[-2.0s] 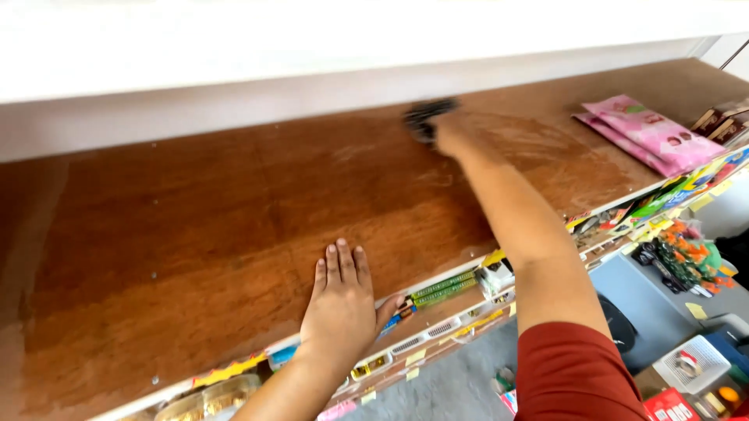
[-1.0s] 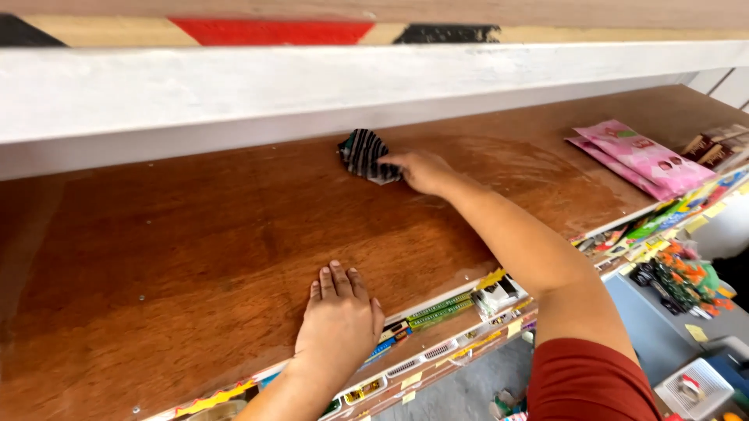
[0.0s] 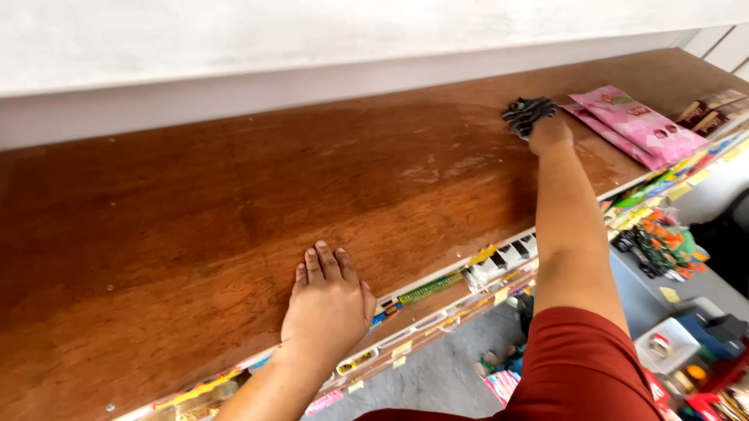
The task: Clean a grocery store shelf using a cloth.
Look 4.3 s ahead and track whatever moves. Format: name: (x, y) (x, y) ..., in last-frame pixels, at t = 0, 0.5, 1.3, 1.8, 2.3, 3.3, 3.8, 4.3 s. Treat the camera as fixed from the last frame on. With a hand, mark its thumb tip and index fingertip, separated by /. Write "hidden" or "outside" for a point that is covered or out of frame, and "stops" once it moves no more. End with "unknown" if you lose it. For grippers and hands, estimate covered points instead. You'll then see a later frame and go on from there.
black and gray striped cloth: (528, 116) (448, 142) (498, 201) (447, 222) (384, 255) (359, 245) (69, 355) (40, 288)
left hand: (362, 284)/(334, 251) (358, 276)/(332, 245) (370, 268)/(338, 240) (366, 259)/(337, 243) (358, 252)/(332, 218) outside/(36, 382) outside outside
right hand: (531, 129)/(530, 127) (493, 165)/(468, 149) (530, 206)/(509, 203) (486, 222)/(470, 224) (424, 252)/(406, 255) (391, 260)/(375, 255) (142, 324)/(71, 347) (106, 283)/(45, 292)

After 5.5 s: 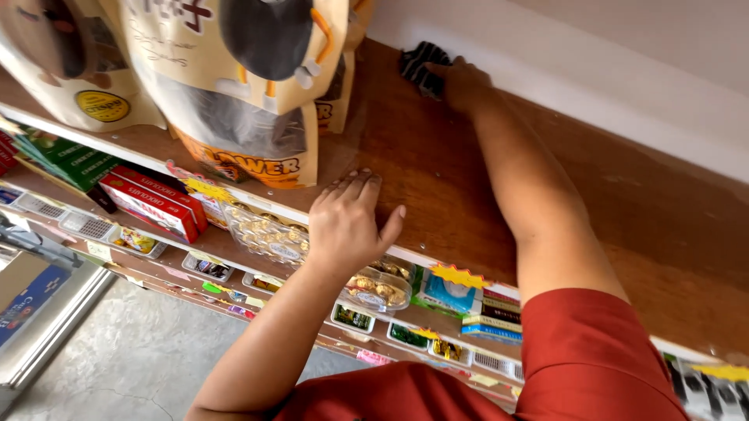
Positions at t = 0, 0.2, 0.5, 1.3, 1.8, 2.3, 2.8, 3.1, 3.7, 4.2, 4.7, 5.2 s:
black and gray striped cloth: (425, 68) (510, 99) (628, 161) (603, 182) (590, 257) (531, 265) (513, 254) (744, 277) (673, 269) (729, 311) (742, 333) (661, 230)
left hand: (399, 207)/(373, 178) (395, 203)/(370, 177) (401, 194)/(381, 175) (486, 223)/(468, 198) (479, 209)/(463, 183) (476, 206)/(458, 184) (481, 202)/(460, 187) (490, 212)/(465, 188) (514, 243)/(491, 193) (600, 350)/(593, 276) (604, 349)/(592, 279) (567, 305)/(561, 254)
right hand: (441, 88)/(425, 64) (526, 121)/(514, 94) (630, 184)/(625, 160) (619, 205)/(606, 175) (615, 280)/(579, 264) (571, 300)/(532, 285) (564, 295)/(524, 267) outside/(731, 271) (693, 319)/(670, 285) (745, 363)/(727, 326) outside (659, 255)/(657, 223)

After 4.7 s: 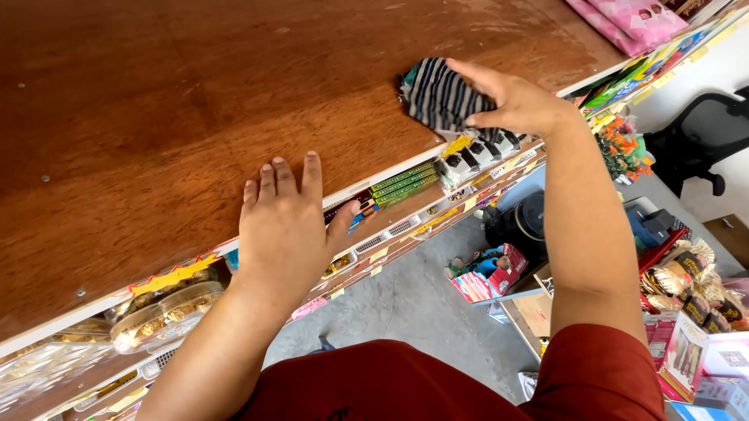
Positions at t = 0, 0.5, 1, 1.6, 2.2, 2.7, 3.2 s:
black and gray striped cloth: (446, 99) (357, 56) outside outside (261, 7) (421, 18) (485, 54)
left hand: (352, 204)/(305, 154) (315, 189)/(278, 147) (308, 192)/(272, 152) (313, 197)/(277, 157) (307, 196)/(273, 155) (307, 192)/(274, 151) (299, 182)/(269, 140)
right hand: (472, 125)/(453, 61) (371, 78)/(350, 51) (418, 3)/outside (341, 8)/outside (312, 23)/(280, 13) (426, 42)/(416, 39) (499, 89)/(482, 70)

